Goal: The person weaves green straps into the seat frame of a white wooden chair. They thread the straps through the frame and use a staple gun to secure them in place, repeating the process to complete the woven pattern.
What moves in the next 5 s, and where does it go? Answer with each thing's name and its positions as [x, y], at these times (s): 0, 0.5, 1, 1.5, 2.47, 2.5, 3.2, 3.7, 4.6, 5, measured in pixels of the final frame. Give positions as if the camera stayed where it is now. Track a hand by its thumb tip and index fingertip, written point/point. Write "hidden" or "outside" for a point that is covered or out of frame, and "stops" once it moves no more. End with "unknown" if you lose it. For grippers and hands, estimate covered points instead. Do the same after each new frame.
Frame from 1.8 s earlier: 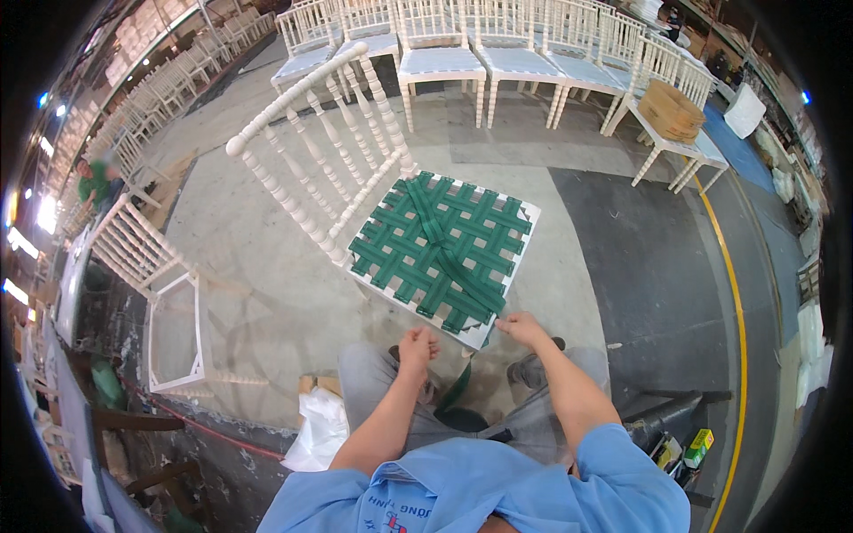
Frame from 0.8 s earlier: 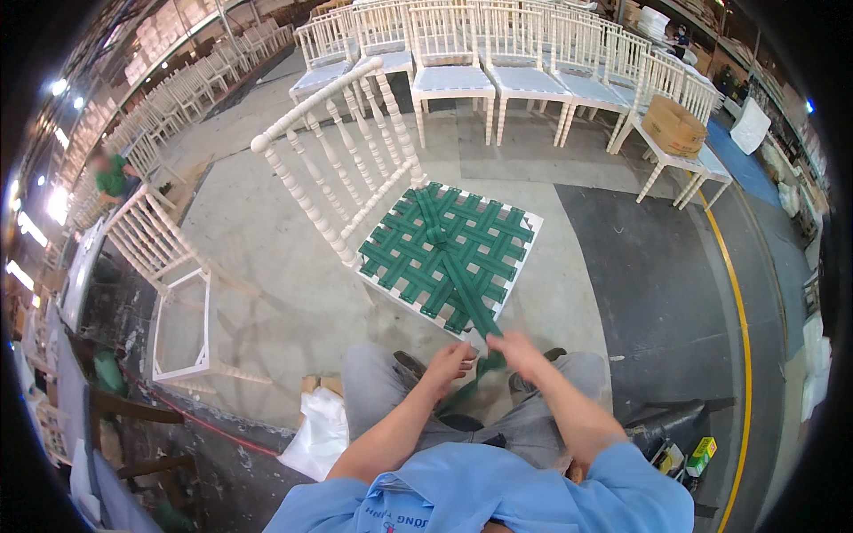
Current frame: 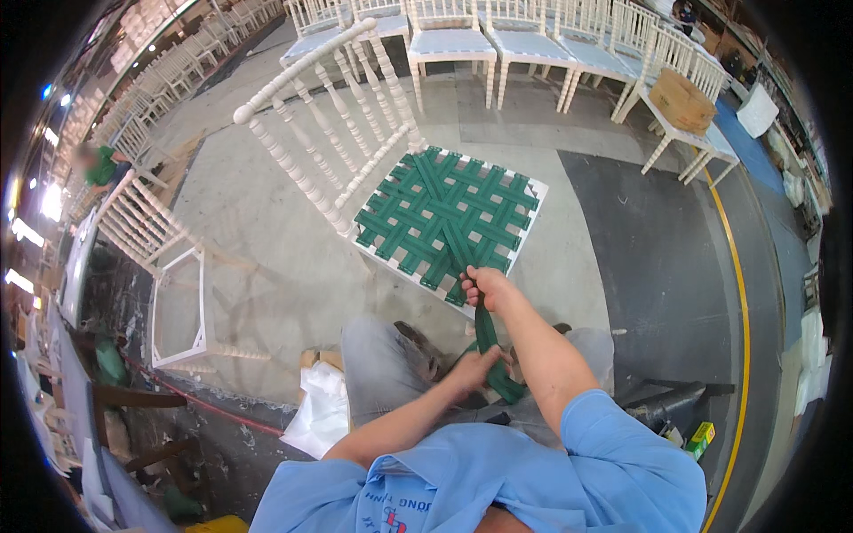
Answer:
long green webbing strap: [484, 320] [487, 310] [493, 332] [485, 343] [485, 329] [483, 333] [475, 331] [486, 335] [489, 326] [486, 322]
yellow pneumatic staple gun: [657, 450] [657, 450] [657, 450] [657, 450] [657, 450] [657, 450] [665, 449] [627, 353] [486, 305] [477, 305]
left hand: [498, 347]/[508, 361] [435, 265]/[437, 287] [432, 266]/[429, 292] [431, 265]/[430, 289] [491, 330]/[471, 338] [490, 332]/[470, 340] [475, 327]/[459, 332] [486, 329]/[475, 335] [491, 333]/[483, 333] [492, 332]/[483, 336]
right hand: [468, 263]/[463, 276] [485, 303]/[478, 318] [496, 333]/[490, 352] [486, 339]/[487, 356] [485, 344]/[487, 344] [487, 348]/[490, 346] [655, 450]/[660, 444] [626, 342]/[628, 342] [480, 295]/[490, 297] [473, 298]/[483, 300]

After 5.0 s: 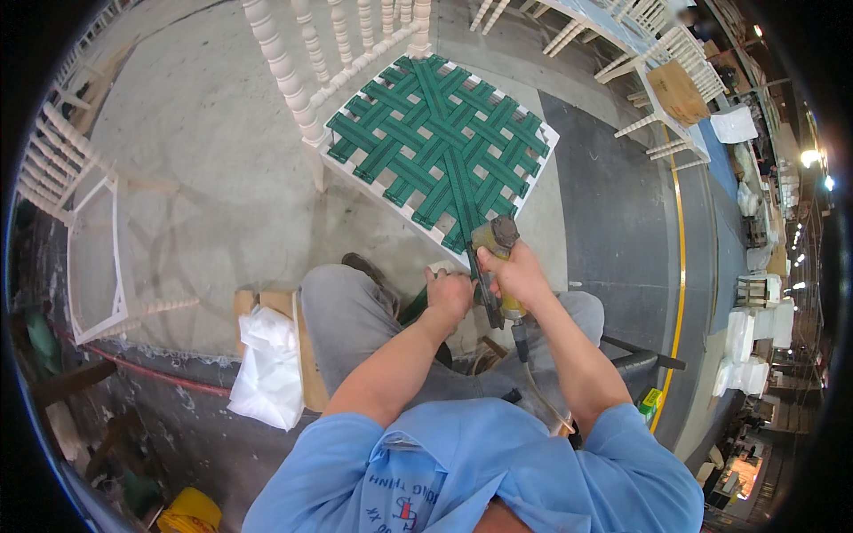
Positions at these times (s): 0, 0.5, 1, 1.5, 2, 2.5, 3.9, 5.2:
long green webbing strap: [469, 269] [453, 269] [444, 261] [446, 259] [456, 259] [438, 275] [447, 255] [468, 310]
yellow pneumatic staple gun: [497, 264] [541, 276] [510, 260] [504, 258] [602, 304] [625, 408] stops
red-handled scissors: [596, 455] [596, 455] [596, 455] [596, 455] [596, 455] [596, 455] [623, 365] [625, 360]
left hand: [477, 282]/[462, 284] [474, 235]/[480, 244] [466, 203]/[472, 217] [466, 202]/[472, 215] [475, 243]/[466, 247] [463, 251]/[450, 236] [466, 210]/[465, 223] [471, 296]/[468, 303]
right hand: [482, 250]/[487, 252] [535, 256]/[532, 263] [494, 246]/[498, 246] [485, 249]/[492, 247] [595, 283]/[592, 278] [637, 391]/[628, 390] [610, 370]/[633, 347] [616, 357]/[634, 357]

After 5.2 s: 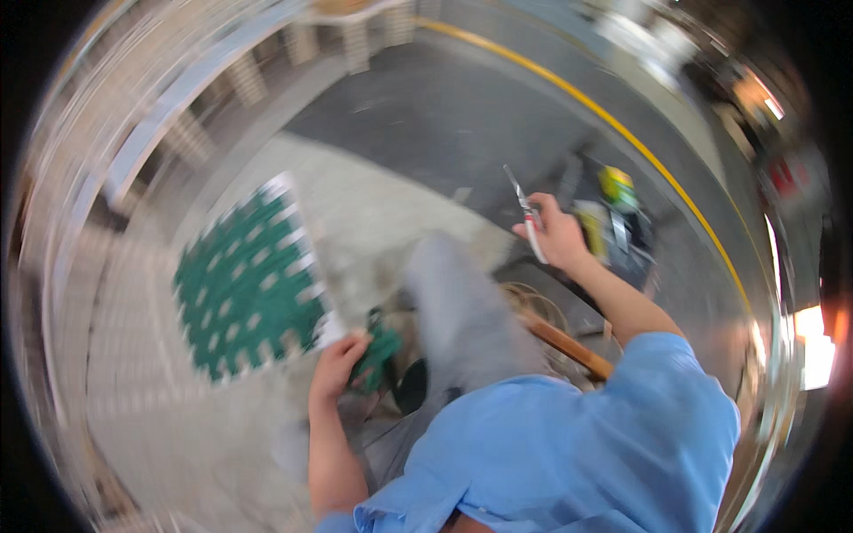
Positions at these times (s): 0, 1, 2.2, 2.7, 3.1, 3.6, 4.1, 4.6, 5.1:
white wooden chair with green woven seat: [224, 286] [224, 286] [264, 276] [279, 284] [279, 260] stops
long green webbing strap: [377, 352] [382, 375] [347, 380] [380, 390] [344, 328] [344, 347] [347, 363] [336, 357] [360, 345]
red-handled scissors: [528, 216] hidden hidden hidden [638, 282] stops
left hand: [366, 345]/[373, 348] [339, 371]/[339, 365] [298, 381]/[311, 378] [345, 373]/[352, 371] [305, 306]/[284, 290] [256, 328]/[201, 303] [270, 375]/[243, 345] [252, 344]/[252, 337] [284, 336]/[284, 338]
right hand: [516, 227]/[534, 202] [406, 167]/[404, 157] [366, 259]/[381, 262] [387, 277]/[396, 257] [364, 361]/[363, 354] [398, 370]/[396, 372] [404, 377]/[394, 367] [409, 371]/[395, 355] [415, 355]/[405, 340]

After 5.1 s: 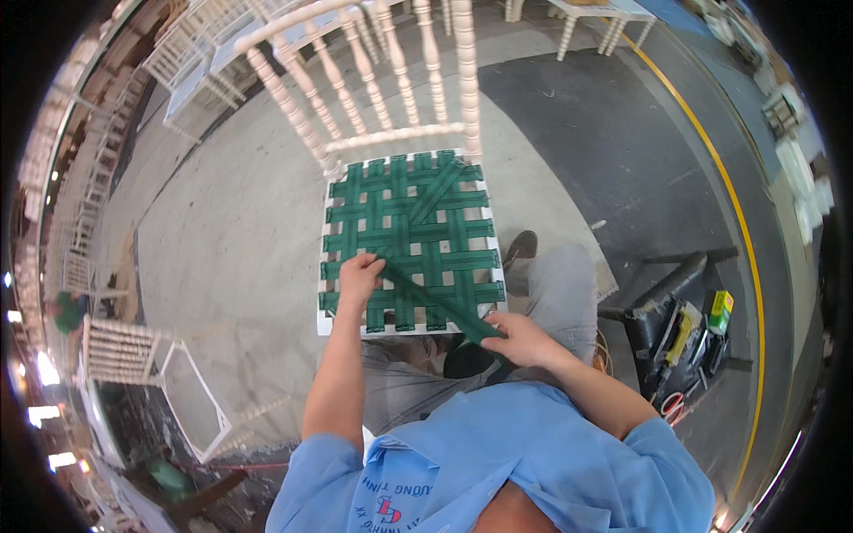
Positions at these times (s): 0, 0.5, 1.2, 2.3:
white wooden chair with green woven seat: [404, 213] [404, 213] [404, 213] [437, 184]
long green webbing strap: [444, 306] [447, 264] [394, 269] [482, 254]
left hand: [382, 259]/[381, 261] [409, 234]/[401, 230] [384, 235]/[384, 243] [351, 196]/[359, 204]
right hand: [483, 344]/[482, 326] [442, 271]/[440, 253] [407, 212]/[388, 234] [494, 233]/[504, 238]

